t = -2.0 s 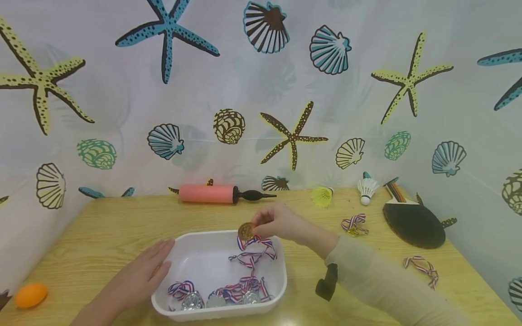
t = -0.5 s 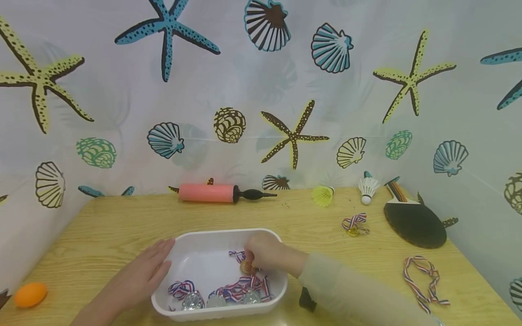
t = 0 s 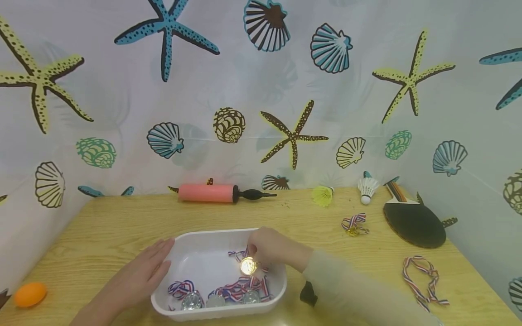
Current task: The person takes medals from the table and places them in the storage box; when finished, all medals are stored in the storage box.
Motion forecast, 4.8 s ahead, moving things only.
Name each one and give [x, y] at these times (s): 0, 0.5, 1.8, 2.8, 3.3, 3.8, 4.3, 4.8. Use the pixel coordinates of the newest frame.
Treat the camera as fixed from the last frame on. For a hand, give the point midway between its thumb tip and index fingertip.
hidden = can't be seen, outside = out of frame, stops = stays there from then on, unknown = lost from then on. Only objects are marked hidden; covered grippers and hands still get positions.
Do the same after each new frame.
gold medal with striped ribbon: [353, 231] hidden [353, 229] [352, 215] [343, 207] [328, 203] [310, 203] [270, 212]
right hand: [243, 248] [267, 216] [329, 223] [331, 205] [326, 196] [312, 198] [298, 199] [262, 208]

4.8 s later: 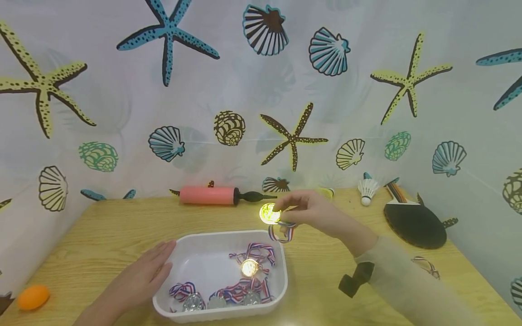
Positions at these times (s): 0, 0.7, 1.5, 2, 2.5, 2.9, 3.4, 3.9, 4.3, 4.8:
gold medal with striped ribbon: [270, 214] [210, 258] [217, 266] stops
right hand: [263, 210] [209, 247] [211, 256] [216, 261] [218, 263] [221, 241] [301, 224] [369, 251] [396, 288] [401, 295]

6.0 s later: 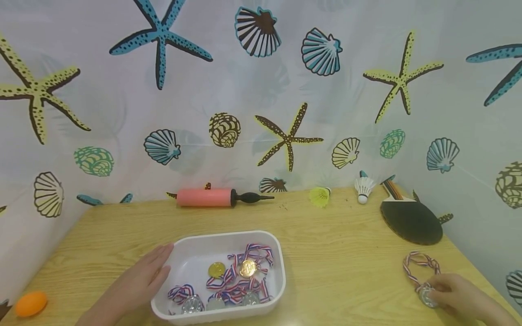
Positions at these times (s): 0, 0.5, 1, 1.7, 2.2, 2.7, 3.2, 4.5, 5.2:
silver medal with striped ribbon: [429, 296] [428, 282] [421, 275] [379, 237] [345, 219] [306, 210] [252, 226] [185, 262] [180, 272]
right hand: [394, 279] [400, 269] [389, 258] [354, 227] [326, 214] [289, 205] [240, 216] [185, 244] [187, 254]

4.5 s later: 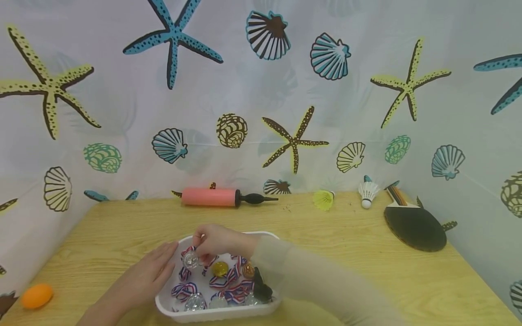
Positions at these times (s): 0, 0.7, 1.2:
silver medal with striped ribbon: [191, 260] [185, 269] [187, 267]

